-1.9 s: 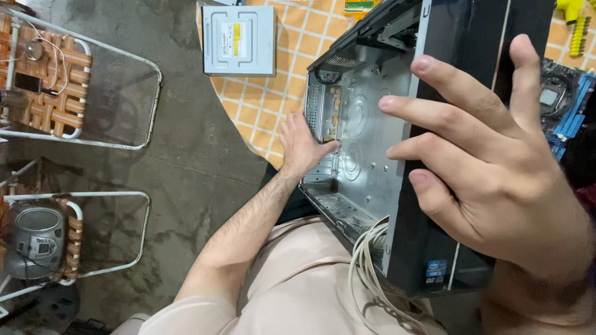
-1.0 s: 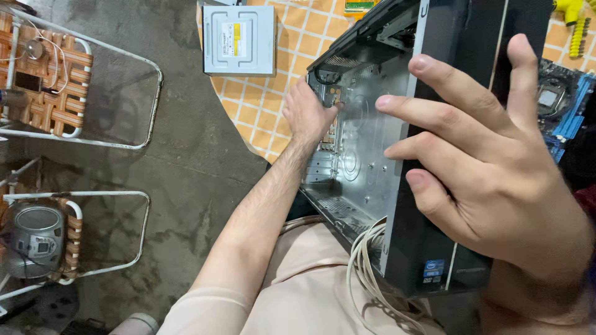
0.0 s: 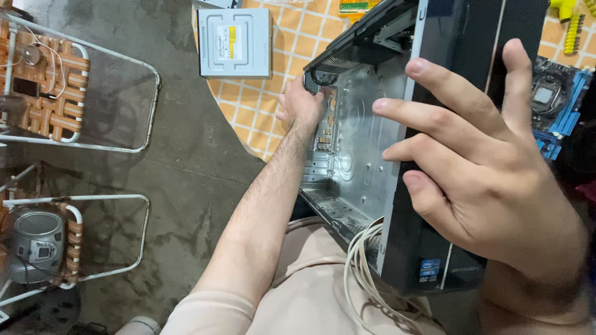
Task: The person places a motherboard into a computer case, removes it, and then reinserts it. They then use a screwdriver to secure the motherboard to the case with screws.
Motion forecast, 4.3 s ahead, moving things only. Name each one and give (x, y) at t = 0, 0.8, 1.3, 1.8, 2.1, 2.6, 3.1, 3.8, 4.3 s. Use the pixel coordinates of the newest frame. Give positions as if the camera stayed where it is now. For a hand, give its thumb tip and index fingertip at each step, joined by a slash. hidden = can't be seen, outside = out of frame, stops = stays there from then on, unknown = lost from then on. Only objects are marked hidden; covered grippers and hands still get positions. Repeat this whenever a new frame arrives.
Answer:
black open computer case: (400, 144) (401, 142) (402, 145) (404, 144) (413, 140) (403, 133) (390, 128) (382, 134) (382, 133)
left hand: (323, 92)/(311, 83) (320, 93)/(310, 91) (326, 118)/(304, 100) (335, 136)/(302, 114) (335, 134)/(303, 117) (298, 117)/(286, 94) (287, 118)/(288, 87) (304, 103)/(307, 71) (298, 104)/(301, 66)
right hand: (414, 162)/(395, 167) (416, 160)/(398, 167) (422, 157)/(403, 166) (427, 159)/(404, 167) (450, 146)/(509, 54) (488, 147)/(533, 92) (462, 142)/(487, 111) (305, 97)/(302, 72) (300, 98)/(296, 77)

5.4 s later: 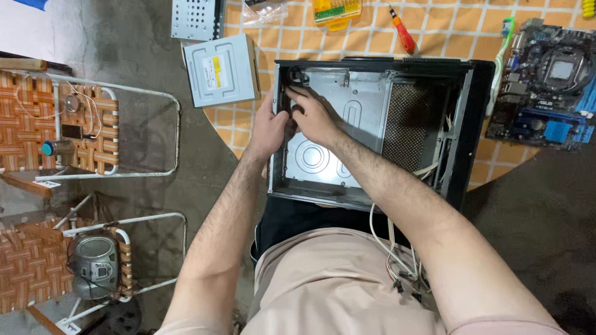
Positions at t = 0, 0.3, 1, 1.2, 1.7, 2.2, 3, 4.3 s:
black open computer case: (377, 135) (376, 134) (379, 133) (378, 133) (381, 133) (381, 133) (367, 130) (359, 131)
black and blue motherboard: (548, 85) (548, 85) (548, 85) (548, 85) (548, 85) (548, 85) (548, 85) (579, 89)
left hand: (287, 120)/(281, 78) (285, 148)/(275, 107) (283, 149)/(288, 134) (279, 152)/(275, 118) (281, 167)/(276, 140) (279, 168)/(277, 142) (284, 162)/(281, 137) (293, 158)/(279, 139)
right hand: (291, 113)/(280, 91) (291, 137)/(281, 118) (294, 147)/(285, 117) (300, 147)/(293, 120) (294, 164)/(290, 137) (295, 165)/(287, 142) (294, 161)/(285, 139) outside

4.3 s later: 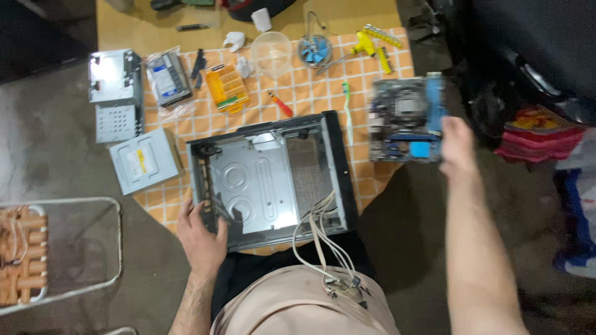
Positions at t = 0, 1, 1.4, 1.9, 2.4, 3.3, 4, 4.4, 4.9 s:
black open computer case: (270, 181) (281, 180) (281, 180) (281, 180) (281, 180) (288, 179) (286, 177) (287, 175) (288, 172)
black and blue motherboard: (407, 119) (268, 190) (261, 187) (253, 190) (249, 188) stops
left hand: (219, 217)/(203, 203) (236, 197)/(236, 186) (242, 186)/(224, 188) (235, 195)/(214, 194) (199, 215)/(189, 209) (218, 205)/(208, 188) (219, 218)/(214, 202) (219, 242)/(199, 227) (233, 242)/(216, 231)
right hand: (445, 120)/(439, 122) (290, 175)/(298, 161) (284, 178)/(284, 171) (277, 183)/(279, 174) (271, 180)/(273, 170) (266, 184)/(272, 172) (263, 186)/(271, 169) (265, 194)/(273, 175) (276, 201)/(279, 185)

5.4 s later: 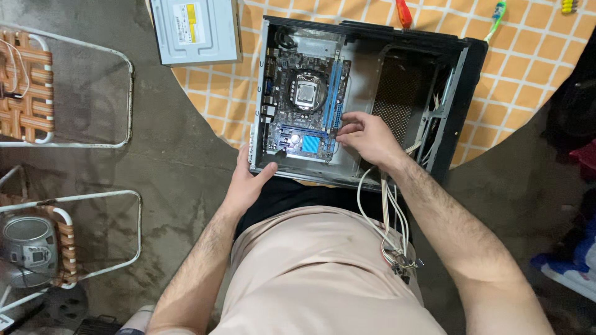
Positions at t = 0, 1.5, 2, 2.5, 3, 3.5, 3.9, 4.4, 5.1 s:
left hand: (277, 164)/(259, 140) (272, 157)/(257, 123) (315, 169)/(306, 163) (342, 189)/(338, 179) (336, 184)/(333, 182) (337, 185)/(333, 184) (306, 165)/(305, 164) (249, 111)/(256, 99) (268, 118)/(264, 74)
right hand: (340, 142)/(343, 117) (335, 119)/(342, 105) (331, 115)/(343, 103) (276, 157)/(281, 137) (277, 151)/(273, 139) (277, 150)/(273, 139) (267, 140)/(277, 120) (281, 134)/(279, 117) (335, 102)/(348, 75)

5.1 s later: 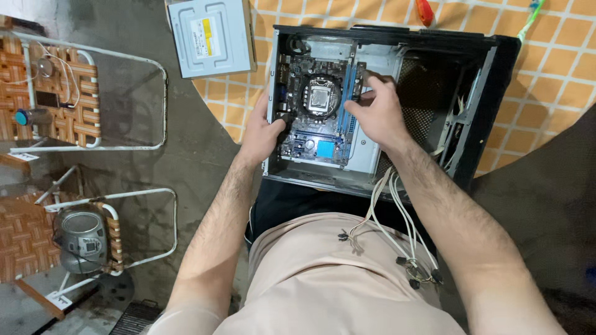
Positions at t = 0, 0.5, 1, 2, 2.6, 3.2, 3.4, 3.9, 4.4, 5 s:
black open computer case: (386, 112) (369, 118) stops
clear round plastic container of screws: hidden hidden hidden outside outside outside outside (340, 181) (325, 209) (334, 192)
left hand: (282, 125)/(278, 81) (243, 102)/(261, 87) (256, 160)/(263, 153) (371, 231)/(372, 192) (423, 252)/(422, 253) (386, 173)/(395, 160) (373, 168)/(382, 161) (290, 167)/(326, 138) (278, 206)/(304, 167) (293, 194)/(308, 165)
right hand: (350, 106)/(365, 78) (349, 102)/(359, 80) (351, 108)/(369, 83) (393, 209)/(383, 204) (404, 188)/(418, 191) outside outside (366, 210)/(368, 209) (326, 248)/(317, 241) (319, 207)/(317, 211)

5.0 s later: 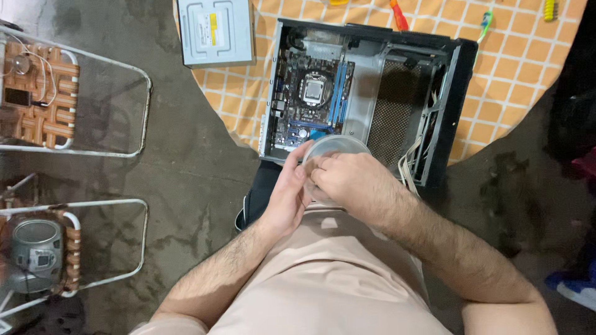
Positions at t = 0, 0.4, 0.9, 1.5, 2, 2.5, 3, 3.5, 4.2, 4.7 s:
right hand: (322, 179)/(322, 181) (327, 177)/(329, 178) (315, 195)/(326, 187) (328, 183)/(329, 181) (317, 186)/(323, 182) (339, 180)/(337, 172) (329, 182)/(330, 157) (317, 172)/(316, 180) (315, 187)/(312, 186) (325, 180)/(320, 168)

